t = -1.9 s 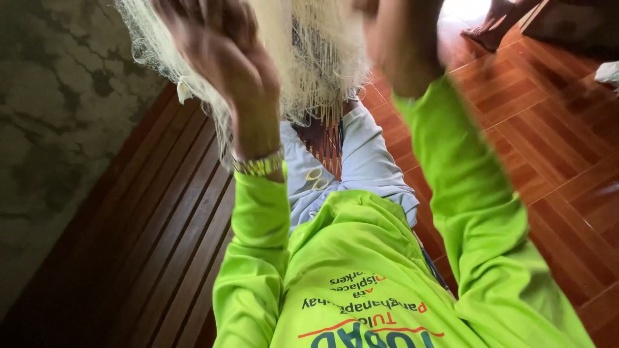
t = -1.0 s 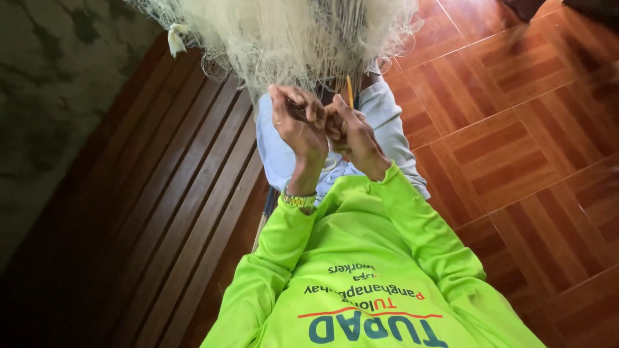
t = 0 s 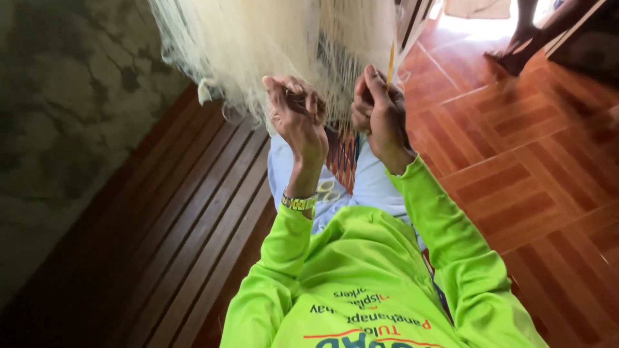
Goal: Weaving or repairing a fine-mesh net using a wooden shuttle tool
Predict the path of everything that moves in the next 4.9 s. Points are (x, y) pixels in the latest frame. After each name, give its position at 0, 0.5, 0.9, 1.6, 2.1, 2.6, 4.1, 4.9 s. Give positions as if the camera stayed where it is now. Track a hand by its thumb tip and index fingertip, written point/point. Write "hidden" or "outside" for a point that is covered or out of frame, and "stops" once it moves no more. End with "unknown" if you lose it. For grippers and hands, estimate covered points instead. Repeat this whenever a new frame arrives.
yellow wooden netting shuttle: (390, 75) (346, 117) (381, 112) (383, 131) (365, 136) (367, 137) (370, 119) (367, 118)
white fine-mesh fishing net: (285, 53) (285, 29) (305, 82) (294, 90) (279, 64) (285, 77) (279, 70) (277, 71)
left hand: (266, 83)/(298, 89) (275, 105)/(307, 106) (264, 126)/(287, 122) (237, 137)/(250, 123) (206, 137)/(215, 116) (200, 134)/(205, 111) (259, 127)/(260, 145) (267, 137)/(261, 148)
right hand: (375, 69)/(360, 94) (334, 128)/(327, 152) (351, 113)/(339, 108) (362, 123)/(359, 120) (347, 131)/(348, 114) (349, 135)/(366, 108) (353, 115)/(370, 89) (349, 118)/(362, 91)

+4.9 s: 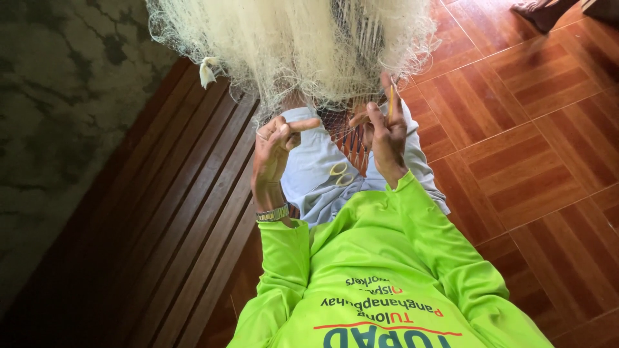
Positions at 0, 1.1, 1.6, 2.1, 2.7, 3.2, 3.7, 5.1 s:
yellow wooden netting shuttle: (392, 104) (334, 134) (316, 140) (306, 154) (307, 156) (312, 149) (316, 141) (310, 124)
left hand: (285, 126)/(278, 138) (269, 129)/(268, 134) (267, 129)/(261, 137) (262, 130)/(267, 138) (267, 134)/(270, 137) (262, 131)/(263, 134) (268, 132)/(267, 134) (290, 134)/(285, 138)
right hand: (373, 105)/(387, 75) (338, 146)/(329, 145) (326, 152)/(313, 143) (318, 167)/(308, 167) (317, 171)/(305, 167) (326, 159)/(314, 156) (330, 153)/(321, 144) (328, 137)/(324, 109)

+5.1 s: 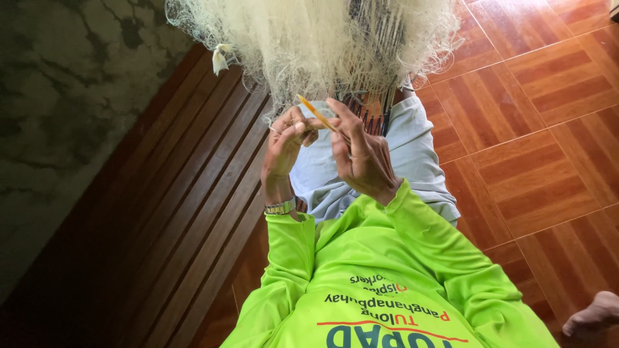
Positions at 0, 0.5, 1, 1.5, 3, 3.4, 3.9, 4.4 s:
yellow wooden netting shuttle: (321, 117) (300, 123) (312, 123) hidden (298, 142) (294, 149) (295, 151) (286, 162)
white fine-mesh fishing net: (314, 48) (314, 51) (331, 43) (337, 38) (317, 44) (321, 43) (315, 44) (321, 53)
left hand: (299, 126)/(294, 131) (296, 122)/(298, 122) (290, 77)/(278, 111) (362, 86)/(342, 103) (304, 141)/(293, 110) (304, 148)/(314, 146) (310, 140)/(299, 121) (300, 142)/(307, 142)
right hand: (338, 131)/(337, 102) (331, 121)/(317, 112) (346, 104)/(336, 104) (337, 114)/(337, 111) (337, 136)/(332, 135) (337, 137)/(332, 137) (333, 145)/(328, 143) (341, 155)/(341, 153)

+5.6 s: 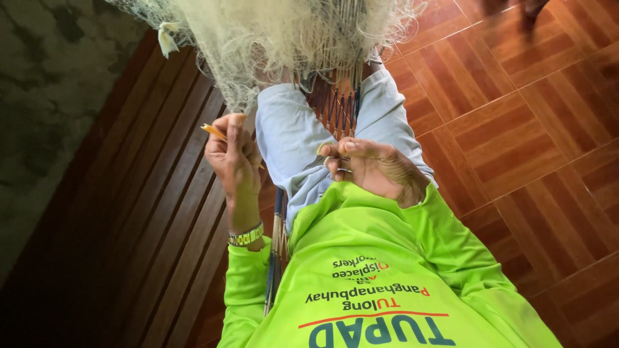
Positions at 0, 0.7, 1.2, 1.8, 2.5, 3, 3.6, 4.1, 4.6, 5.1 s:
yellow wooden netting shuttle: (228, 141) (216, 136) (210, 130) (204, 130) (214, 132) (215, 165) (221, 160) (257, 184) (226, 190) (225, 192)
white fine-mesh fishing net: (271, 41) (272, 37) (268, 37) (268, 40) (283, 36) (288, 38) (279, 29) (285, 29) (287, 34) (279, 22)
left hand: (233, 119)/(241, 120) (220, 113)/(226, 111) (213, 108)/(219, 106) (206, 108)/(212, 106) (227, 117)/(234, 114) (204, 152)/(211, 165) (238, 132)/(241, 120) (272, 151)/(278, 140) (253, 153)/(262, 152) (248, 151)/(258, 151)
right hand: (350, 145)/(343, 150) (372, 142)/(367, 146) (377, 140)/(371, 142) (380, 137)/(374, 142) (376, 149)/(372, 151) (346, 154)/(344, 149) (298, 151)/(298, 151) (282, 156)/(282, 156) (264, 141)/(262, 136) (258, 136)/(248, 142)

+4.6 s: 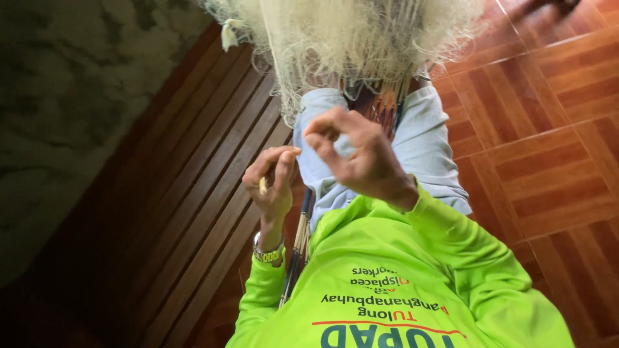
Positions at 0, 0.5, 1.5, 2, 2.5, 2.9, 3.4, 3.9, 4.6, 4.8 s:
yellow wooden netting shuttle: (263, 184) (262, 185) (284, 184) (265, 181) (263, 170) (267, 171) (271, 178) (267, 187) (314, 183) (329, 181)
white fine-mesh fishing net: (343, 46) (339, 35) (339, 33) (341, 32) (346, 26) (343, 27) (339, 35) (344, 32) stops
left hand: (293, 153)/(301, 153) (289, 150)/(298, 152) (292, 150)/(297, 149) (289, 148)/(298, 149) (290, 151)/(303, 156) (302, 153)/(308, 160) (294, 152)/(294, 135) (293, 166)/(302, 160) (331, 171)/(310, 118) (341, 184)/(317, 125)
right hand: (308, 143)/(307, 139) (302, 137)/(292, 142) (303, 144)/(302, 143) (300, 131)/(295, 139) (309, 146)/(287, 136) (306, 145)/(299, 145) (306, 137)/(304, 135) (317, 110)/(314, 109) (335, 173)/(317, 174) (352, 166)/(335, 167)

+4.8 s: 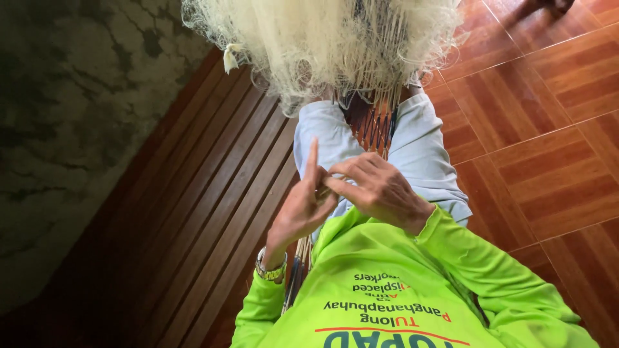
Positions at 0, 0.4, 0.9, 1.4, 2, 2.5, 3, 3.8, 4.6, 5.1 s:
yellow wooden netting shuttle: (322, 191) (340, 181) (370, 194) (386, 193) (351, 142) (350, 122) (356, 127) (352, 134) stops
white fine-mesh fishing net: (321, 48) (321, 48) (321, 48) (317, 43) (309, 54) (304, 56) (307, 67) stops
left hand: (334, 193)/(307, 137) (292, 168)/(276, 131) (276, 106)/(302, 101) (254, 104)/(261, 97) (242, 157)/(249, 154) (250, 154)/(256, 154) (241, 154)/(253, 160) (233, 148)/(264, 153) (248, 151)/(263, 160) (260, 153)/(264, 156)
right hand: (343, 176)/(326, 177) (358, 176)/(351, 175) (350, 205)/(348, 183) (367, 201)/(350, 194) (341, 155)/(322, 171) (326, 135)/(316, 142) (331, 143)/(325, 148) (327, 153)/(322, 157) stops

